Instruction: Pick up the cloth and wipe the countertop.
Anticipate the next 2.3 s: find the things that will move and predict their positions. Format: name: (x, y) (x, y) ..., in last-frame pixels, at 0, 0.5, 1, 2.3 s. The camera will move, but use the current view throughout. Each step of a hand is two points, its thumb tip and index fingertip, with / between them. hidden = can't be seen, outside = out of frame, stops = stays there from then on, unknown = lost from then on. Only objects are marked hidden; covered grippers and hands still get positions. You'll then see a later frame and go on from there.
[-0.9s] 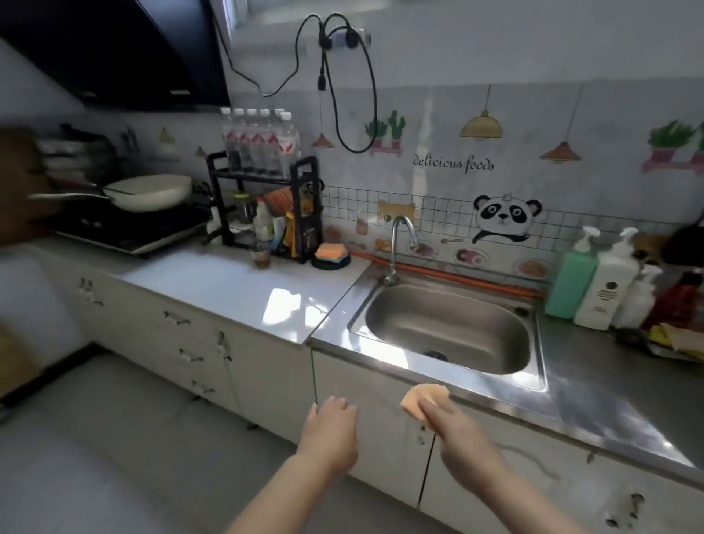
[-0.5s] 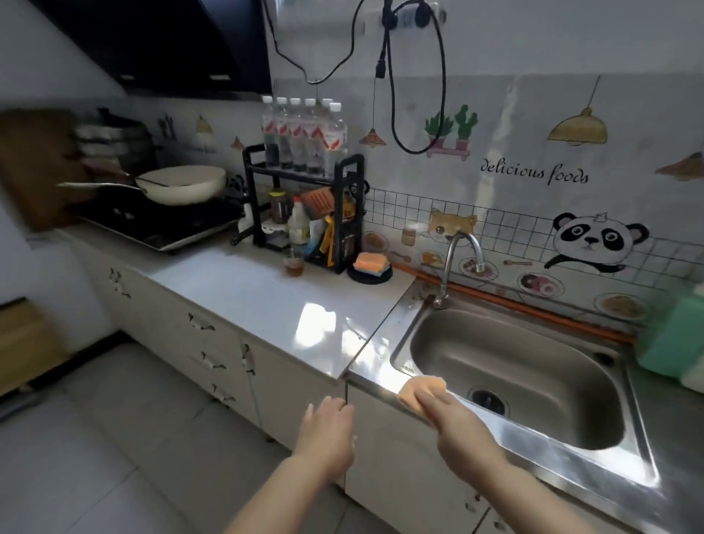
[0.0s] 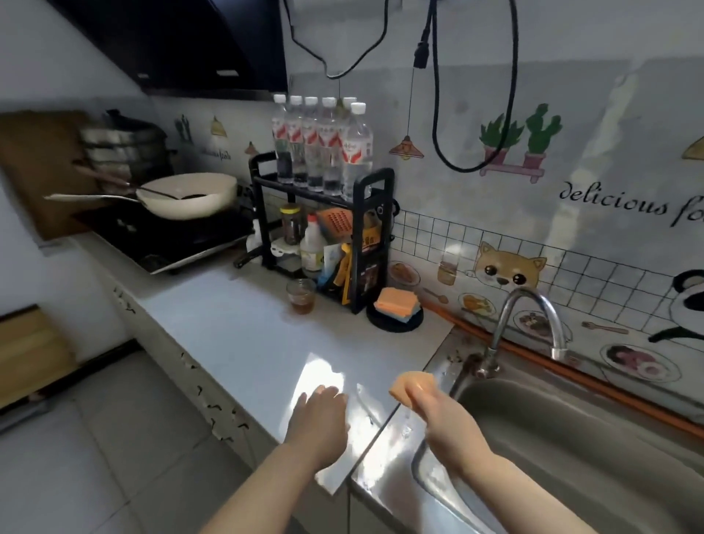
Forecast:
orange cloth: (410, 386) (401, 326) (385, 327) (386, 342)
left hand: (345, 412)/(346, 393) (350, 354)/(351, 351) (346, 334)/(354, 327) (372, 355)/(385, 339)
right hand: (429, 418)/(402, 407) (409, 335)/(399, 321) (384, 342)/(388, 318) (388, 356)/(394, 340)

